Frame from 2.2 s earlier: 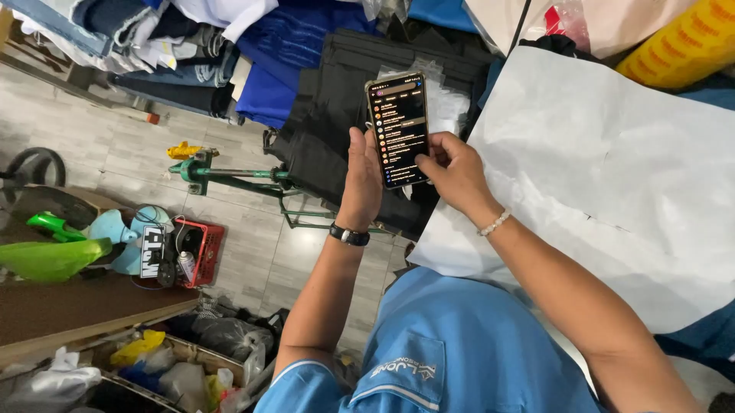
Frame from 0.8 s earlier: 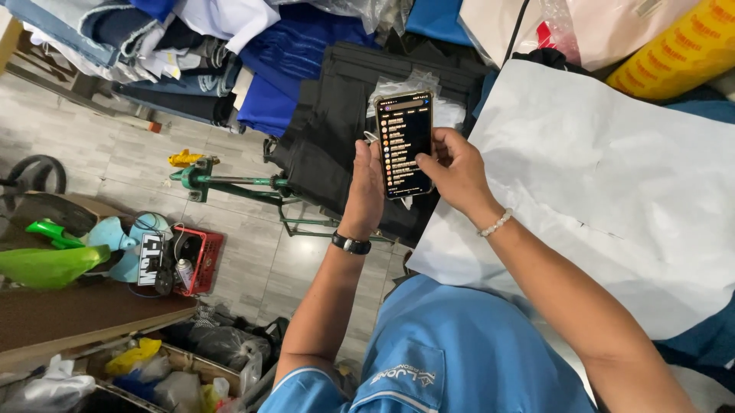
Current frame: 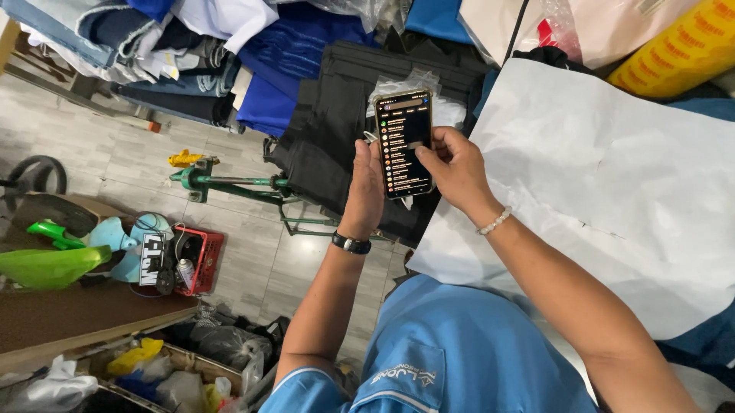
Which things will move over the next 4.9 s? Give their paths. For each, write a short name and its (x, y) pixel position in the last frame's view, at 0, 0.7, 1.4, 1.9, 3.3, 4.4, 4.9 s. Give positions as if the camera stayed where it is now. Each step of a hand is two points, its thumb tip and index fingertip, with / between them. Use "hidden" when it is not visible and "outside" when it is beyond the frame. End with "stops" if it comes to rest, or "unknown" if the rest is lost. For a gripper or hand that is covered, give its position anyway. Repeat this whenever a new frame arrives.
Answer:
left hand: (360, 143)/(400, 125) (373, 138)/(395, 123) (369, 148)/(414, 141) (362, 133)/(391, 119) (350, 126)/(374, 117) (367, 127)/(383, 112) (367, 139)/(404, 120)
right hand: (417, 149)/(420, 141) (422, 119)/(436, 92) (409, 112)/(421, 86) (415, 130)/(428, 107) (417, 176)/(419, 152) (399, 144)/(420, 113) (404, 142)/(424, 116)

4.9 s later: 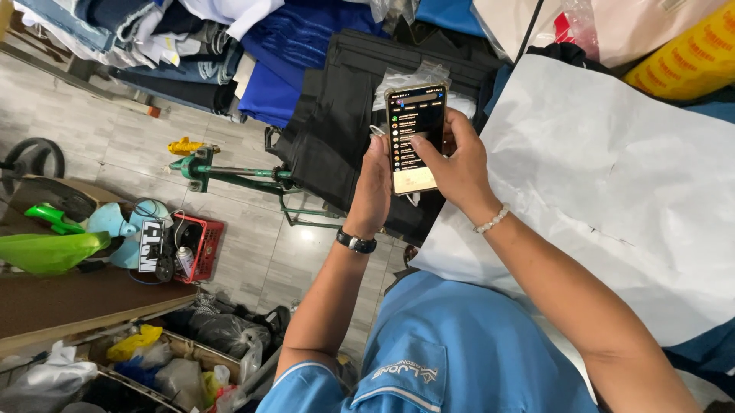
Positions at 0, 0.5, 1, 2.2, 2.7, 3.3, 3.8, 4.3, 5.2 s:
smartphone in clear case: (416, 140) (411, 138) (407, 137) (405, 137) (407, 137) (411, 145) (404, 144) (369, 126) (352, 117)
left hand: (376, 136)/(414, 116) (368, 132)/(414, 115) (361, 134)/(406, 117) (384, 141)/(400, 119) (389, 141)/(403, 118) (389, 154)/(403, 128) (384, 150)/(393, 124) (343, 130)/(351, 115) (321, 133)/(338, 108)
right hand: (413, 139)/(434, 112) (426, 140)/(435, 113) (427, 140)/(428, 113) (436, 137)/(431, 116) (436, 137)/(432, 118) (431, 113)/(438, 89) (426, 139)/(435, 116) (421, 167)/(426, 142) (393, 167)/(398, 138)

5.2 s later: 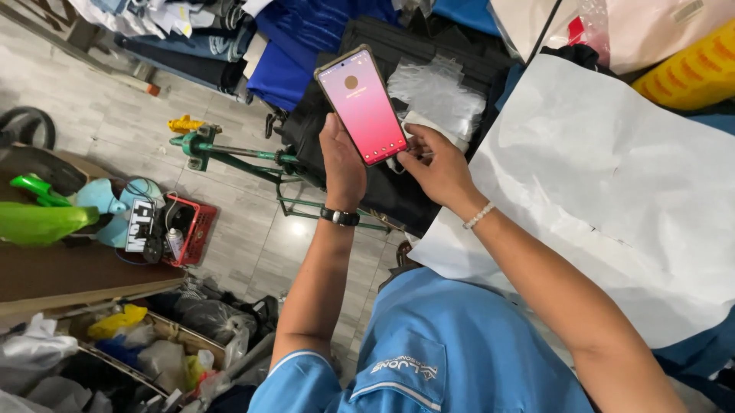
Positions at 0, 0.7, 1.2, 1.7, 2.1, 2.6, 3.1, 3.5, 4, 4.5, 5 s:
smartphone in clear case: (362, 106) (357, 110) (369, 131) (373, 135) stops
left hand: (333, 114)/(351, 92) (319, 119)/(354, 88) (349, 131)/(374, 122) (383, 167)/(376, 158) (444, 188)/(440, 164) (578, 233)/(588, 188) (602, 212)/(589, 154) (608, 185)/(598, 123) (612, 217)/(614, 154) (609, 209)/(609, 168) (608, 205)/(606, 179)
right hand: (401, 155)/(409, 127) (417, 142)/(416, 121) (420, 116)/(409, 108) (420, 112)/(410, 103) (448, 153)/(440, 135) (635, 225)/(673, 203) (687, 189)/outside (645, 218)/(688, 185) (636, 217)/(683, 186) (646, 220)/(695, 191) (645, 224)/(692, 196)

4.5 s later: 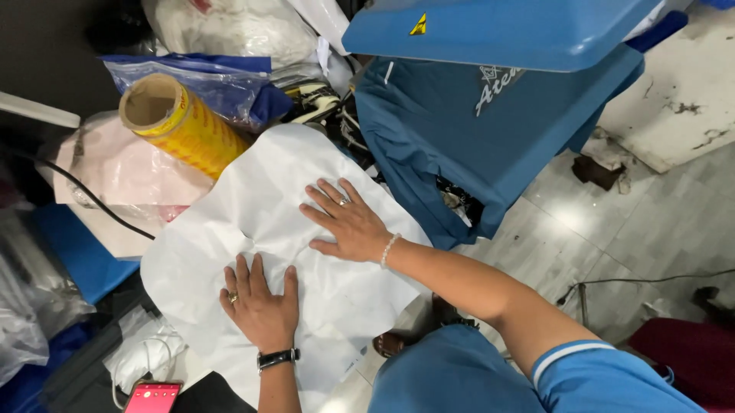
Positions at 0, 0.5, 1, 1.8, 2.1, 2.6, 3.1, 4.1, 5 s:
left hand: (289, 268)/(257, 257) (285, 269)/(263, 264) (284, 262)/(259, 259) (247, 307)/(224, 306) (226, 383)/(200, 388) (229, 378)/(195, 385) (206, 368)/(176, 367) (273, 287)/(235, 273) (271, 287)/(233, 274)

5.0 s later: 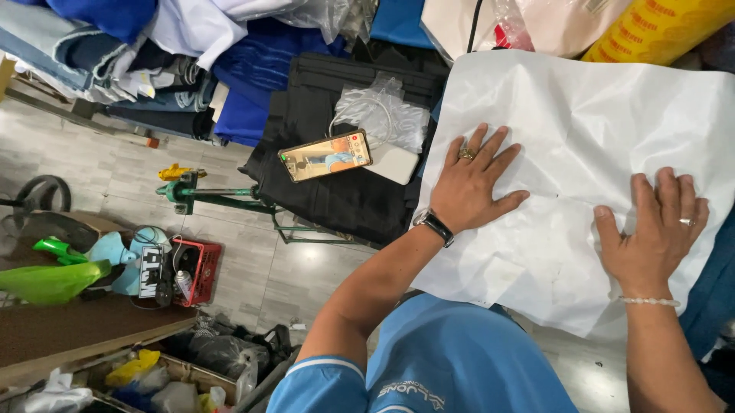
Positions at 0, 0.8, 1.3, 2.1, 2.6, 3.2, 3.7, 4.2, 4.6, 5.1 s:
left hand: (527, 193)/(517, 147) (528, 192)/(517, 147) (528, 193)/(519, 146) (533, 193)/(530, 146) (533, 193)/(530, 146) (537, 192)/(531, 145) (529, 194)/(518, 146) stops

